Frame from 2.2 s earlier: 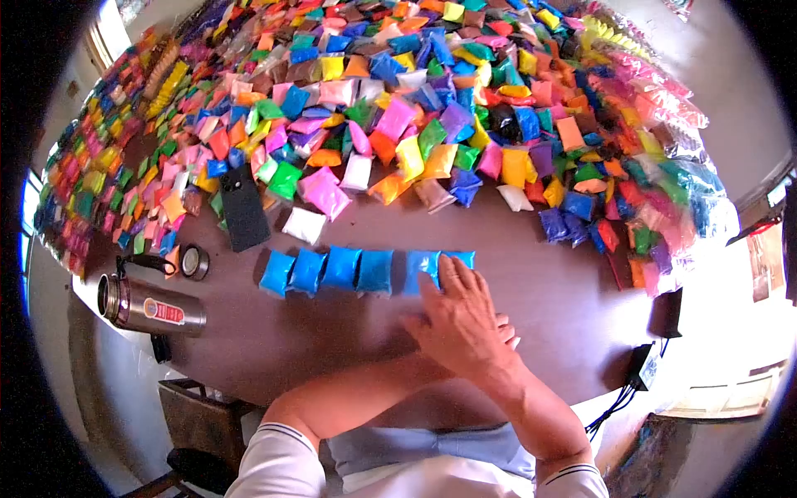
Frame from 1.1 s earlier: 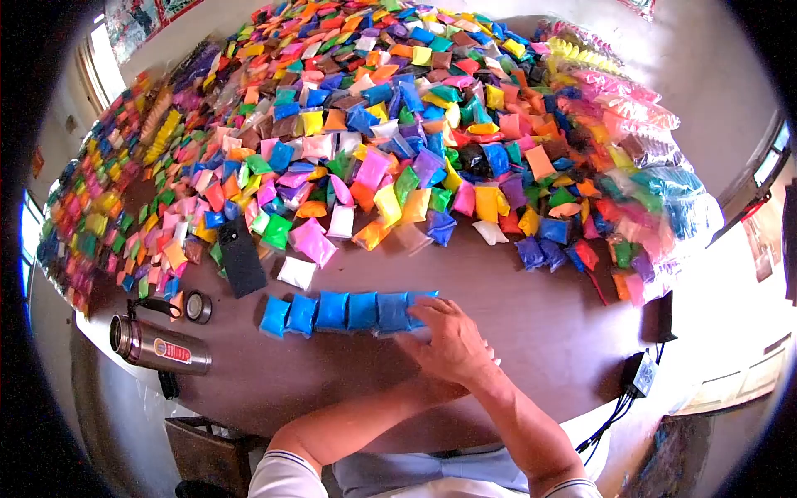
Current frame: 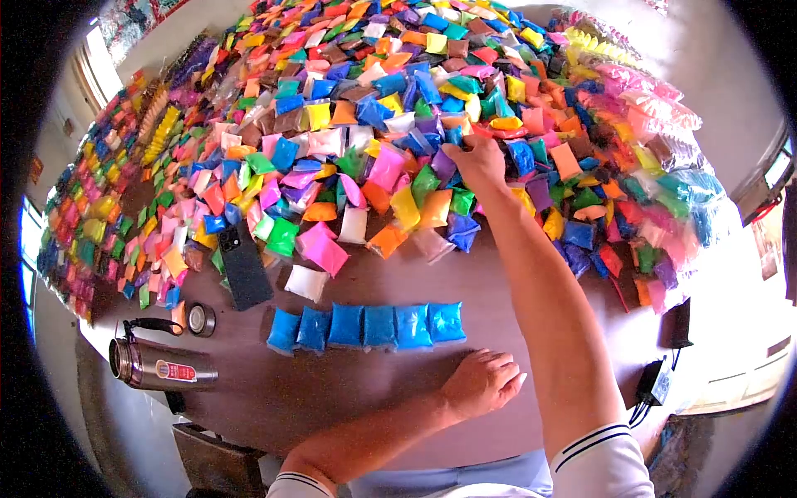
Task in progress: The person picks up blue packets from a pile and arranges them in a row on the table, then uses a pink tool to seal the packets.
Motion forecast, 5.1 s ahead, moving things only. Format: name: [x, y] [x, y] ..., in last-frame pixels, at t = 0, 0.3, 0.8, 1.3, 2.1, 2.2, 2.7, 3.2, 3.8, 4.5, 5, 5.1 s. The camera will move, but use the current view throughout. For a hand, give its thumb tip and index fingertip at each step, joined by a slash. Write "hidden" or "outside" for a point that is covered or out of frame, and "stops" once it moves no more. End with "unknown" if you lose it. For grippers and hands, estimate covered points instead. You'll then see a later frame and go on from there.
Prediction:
blue packet: [456, 137] [484, 148] [537, 297] [514, 324] [517, 328] [516, 329] [521, 332] [519, 333] [523, 333] stops
left hand: [520, 380]/[510, 378] [519, 377]/[504, 377] [516, 353]/[505, 369] [514, 350]/[507, 357] [517, 350]/[506, 364] [518, 350]/[504, 366] [521, 351]/[503, 372] [518, 351]/[500, 372] [519, 350]/[502, 373] [526, 357]/[518, 353] [518, 354]/[506, 358] [516, 355]/[504, 359]
right hand: [452, 143]/[461, 148] [491, 147]/[487, 145] [536, 299]/[530, 291] [518, 332]/[506, 327] [526, 319]/[515, 325] [525, 319]/[514, 327] [518, 325]/[511, 324] [529, 319]/[508, 323] [532, 326]/[504, 324] [523, 343]/[520, 325] [522, 333]/[517, 333] [528, 325]/[520, 328]

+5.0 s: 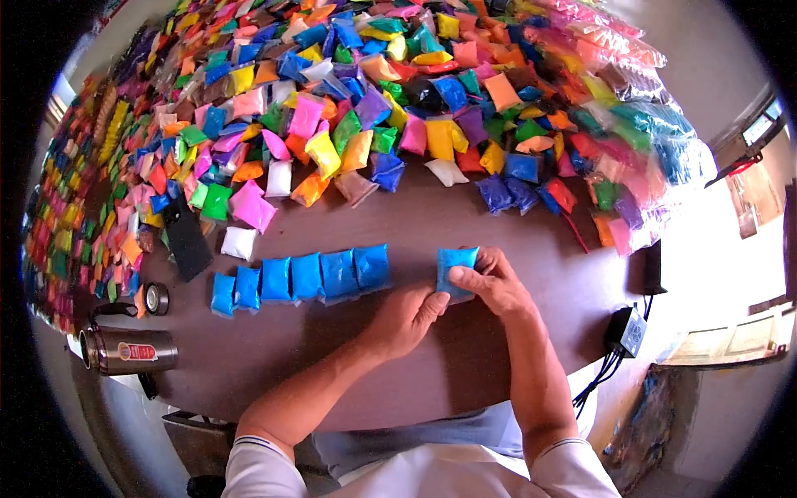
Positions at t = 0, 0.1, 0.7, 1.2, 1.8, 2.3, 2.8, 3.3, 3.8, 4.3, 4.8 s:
blue packet: [457, 271] [458, 274] [416, 260] stops
blue packet: hidden hidden hidden hidden hidden hidden hidden [538, 167] [490, 260] [461, 281] [463, 280]
left hand: [448, 298]/[440, 303] [447, 299]/[439, 305] [458, 331]/[444, 332] [458, 329]/[445, 330] [462, 329]/[444, 332] [460, 327]/[443, 332] [461, 327]/[445, 330] [462, 322]/[444, 327] [456, 316]/[439, 324] [457, 309]/[453, 313] [450, 303]/[442, 321]
right hand: [451, 274]/[449, 275] [457, 265]/[452, 269] [411, 263]/[417, 238] [410, 263]/[414, 249] [463, 234]/[472, 220] [499, 158]/[523, 135] [542, 153]/[549, 139] [554, 175]/[545, 174] [489, 250]/[487, 248] [457, 291]/[457, 288] [484, 272]/[452, 263]

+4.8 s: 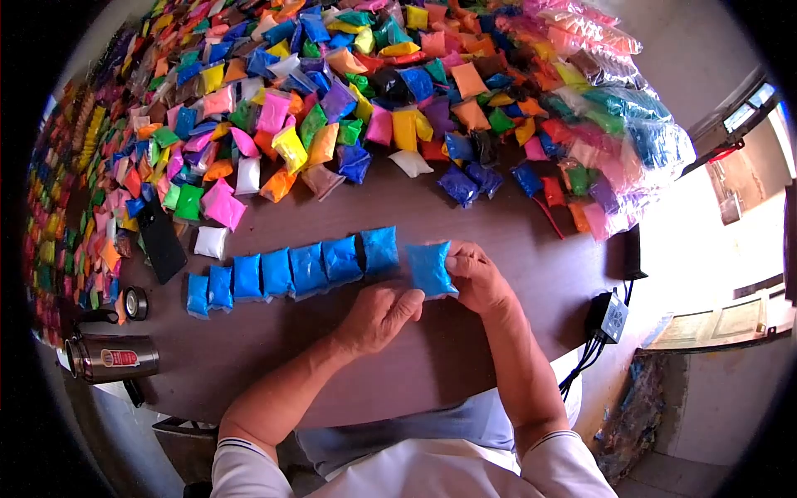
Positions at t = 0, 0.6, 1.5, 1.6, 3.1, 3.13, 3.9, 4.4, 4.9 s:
blue packet: [431, 269] [425, 284] [430, 276] [435, 273] [417, 244] stops
blue packet: hidden hidden hidden hidden hidden hidden hidden [499, 80] [517, 94]
left hand: [419, 292]/[413, 312] [428, 306]/[430, 286] [427, 300]/[419, 301] [425, 299]/[416, 304] [435, 314]/[413, 317] [435, 314]/[413, 318] [430, 312]/[416, 316] [429, 314]/[408, 317] [433, 315]/[411, 323]
right hand: [450, 259]/[418, 252] [429, 283]/[426, 266] [431, 280]/[427, 276] [438, 268]/[433, 263] [425, 245]/[425, 237] [428, 243]/[429, 235] [471, 158]/[471, 131] [502, 85]/[503, 69] [529, 92]/[528, 91]

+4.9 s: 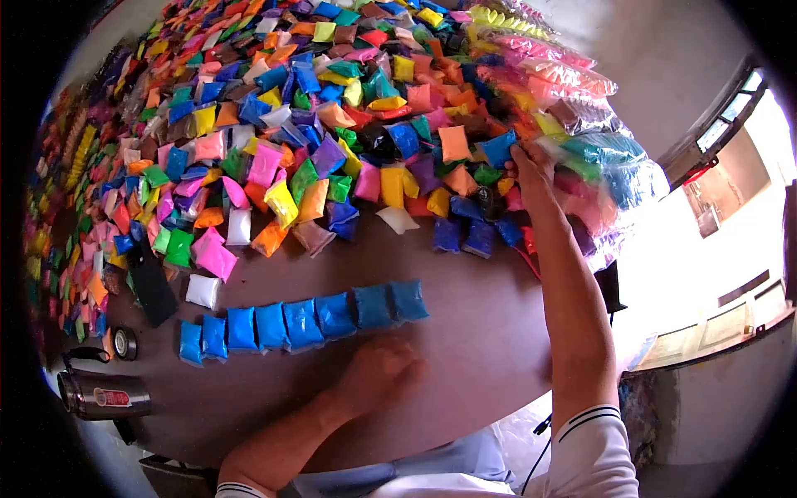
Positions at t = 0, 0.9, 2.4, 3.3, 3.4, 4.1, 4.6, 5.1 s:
blue packet: [498, 148] [486, 192] [426, 338] [428, 343] [427, 342] stops
left hand: [425, 365]/[405, 373] [422, 364]/[408, 368] [420, 353]/[418, 345] [422, 361]/[424, 349] [423, 360]/[423, 347] [423, 357]/[422, 339] [421, 358]/[419, 344] [421, 355]/[416, 346]
right hand: [510, 146]/[509, 144] [486, 176]/[500, 179] [420, 341]/[415, 336] [426, 353]/[422, 338] [423, 353]/[418, 339] [423, 341]/[420, 340] [422, 340]/[421, 349] [431, 330]/[428, 345]

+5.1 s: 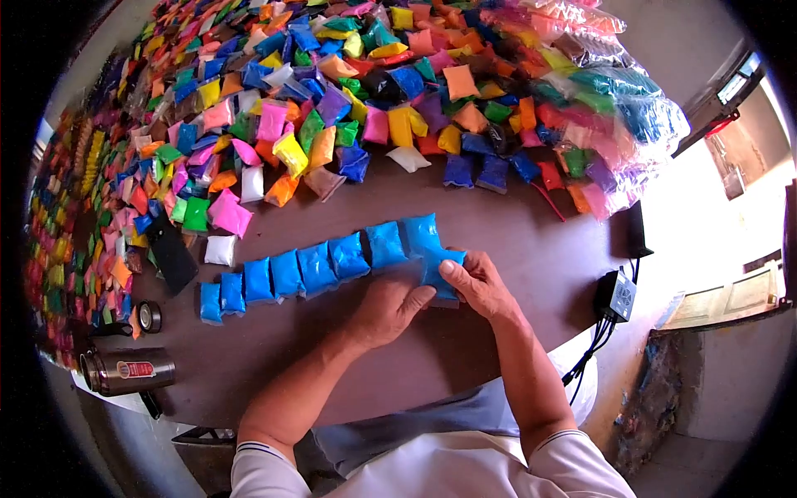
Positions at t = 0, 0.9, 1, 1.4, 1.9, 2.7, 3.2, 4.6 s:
blue packet: [443, 271] [485, 239] [473, 234] [460, 223] stops
blue packet: hidden hidden hidden hidden hidden [467, 82] [448, 134] [438, 268]
left hand: [434, 291]/[430, 284] [442, 300]/[418, 304] [442, 300]/[418, 304] [442, 300]/[420, 303] [440, 300]/[421, 305] [436, 305]/[420, 307] [437, 295]/[417, 304] [418, 275]/[430, 279]
right hand: [442, 262]/[442, 281] [477, 236]/[484, 241] [466, 234]/[481, 232] [461, 224]/[474, 201] [473, 172]/[471, 160] [459, 94]/[472, 86] [448, 144]/[452, 131] [427, 281]/[421, 270]

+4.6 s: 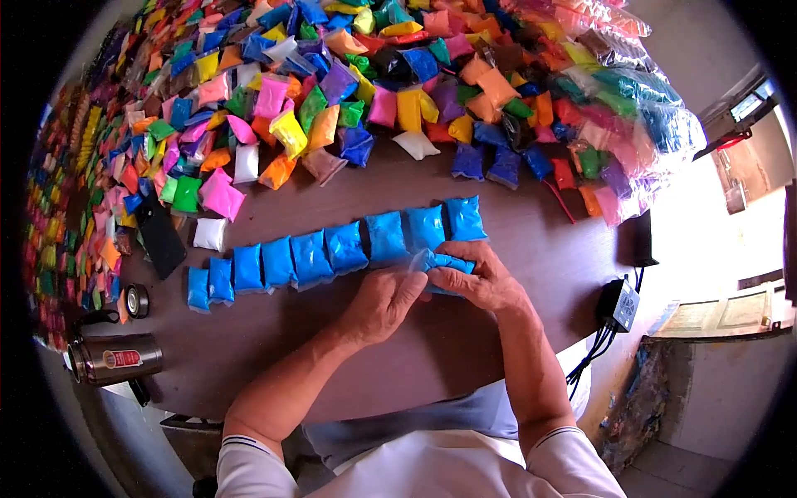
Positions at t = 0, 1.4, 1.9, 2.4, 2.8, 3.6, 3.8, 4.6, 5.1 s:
left hand: [422, 275]/[433, 277] [427, 285]/[438, 271] [431, 284]/[428, 289] [430, 283]/[424, 296] stops
right hand: [431, 281]/[424, 267] [436, 278]/[436, 268] [431, 267]/[427, 257] [440, 264]/[434, 268] [444, 256]/[439, 268] [445, 259]/[440, 267] [439, 264]/[434, 264] [441, 277]/[435, 272] [432, 273]/[431, 275]

